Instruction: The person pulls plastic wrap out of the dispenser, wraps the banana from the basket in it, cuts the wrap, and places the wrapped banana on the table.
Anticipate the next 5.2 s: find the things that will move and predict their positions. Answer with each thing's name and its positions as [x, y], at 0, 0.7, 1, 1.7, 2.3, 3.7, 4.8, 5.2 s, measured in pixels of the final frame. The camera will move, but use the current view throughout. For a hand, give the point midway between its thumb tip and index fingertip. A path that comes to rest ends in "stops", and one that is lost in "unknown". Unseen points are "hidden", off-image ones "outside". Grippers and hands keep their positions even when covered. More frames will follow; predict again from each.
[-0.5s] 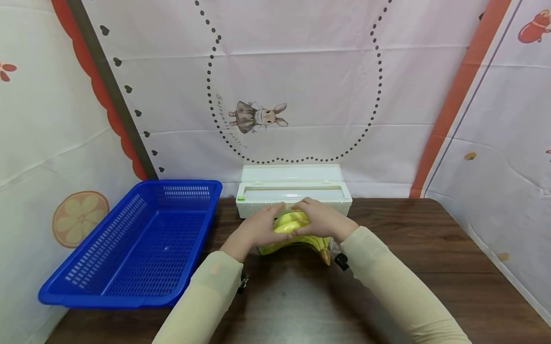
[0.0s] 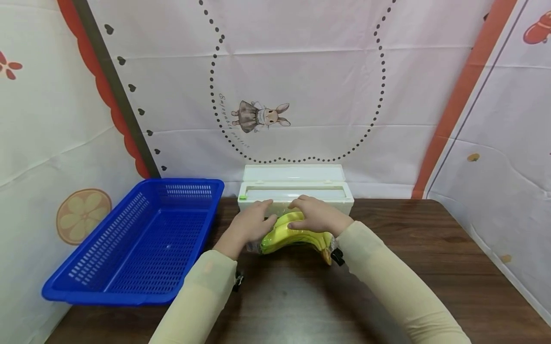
yellow banana bunch: [294, 233] [277, 232] stops
clear plastic wrap sheet: [256, 245] [258, 230] stops
left hand: [271, 208] [246, 209] [240, 208] [242, 203] [242, 202] [243, 200] [243, 204] [243, 206]
right hand: [284, 218] [276, 210] [272, 206] [256, 202] [244, 197] stops

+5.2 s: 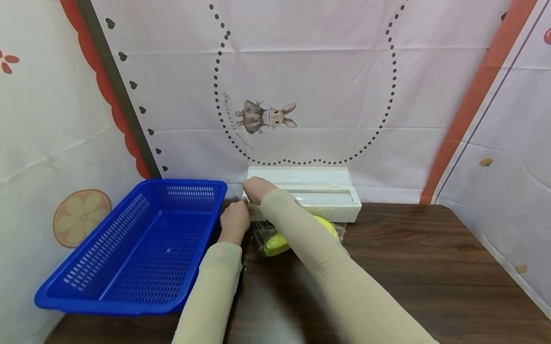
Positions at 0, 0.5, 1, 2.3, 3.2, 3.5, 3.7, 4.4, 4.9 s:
right hand: [248, 197] [249, 196] [253, 195] [257, 197] [260, 198] stops

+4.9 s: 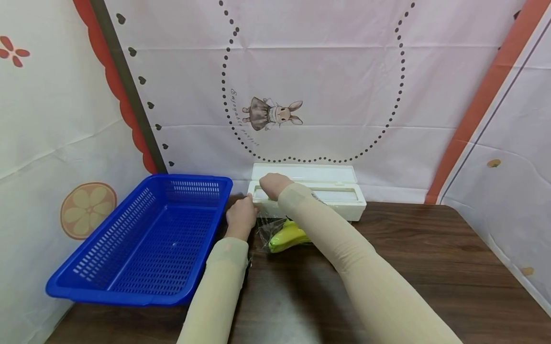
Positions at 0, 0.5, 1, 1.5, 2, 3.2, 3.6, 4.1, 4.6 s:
right hand: [267, 195] [268, 194] [269, 194] [270, 195] [271, 194] [281, 195] [282, 195] stops

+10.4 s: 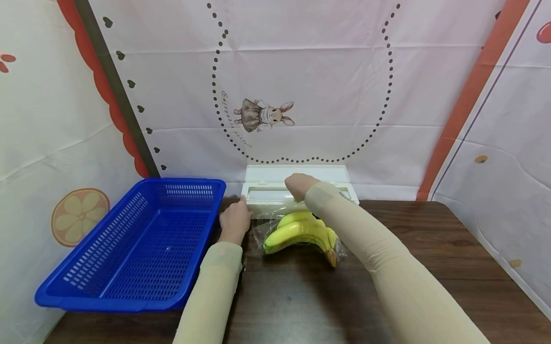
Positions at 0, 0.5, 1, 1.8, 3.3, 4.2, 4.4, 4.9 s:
right hand: [294, 199] [295, 199] [297, 199] [299, 199] [304, 197] [307, 199] [308, 199] [312, 199]

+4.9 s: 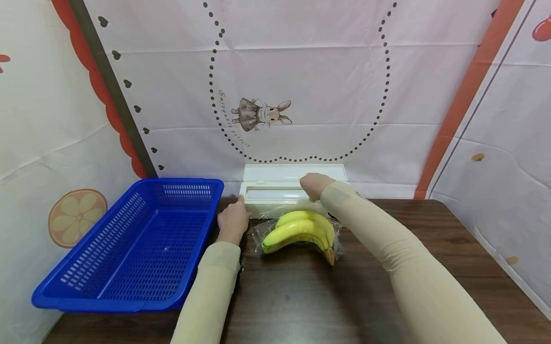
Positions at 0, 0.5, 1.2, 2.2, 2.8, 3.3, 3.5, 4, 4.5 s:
right hand: [310, 198] [313, 198] [316, 198] [320, 198] stops

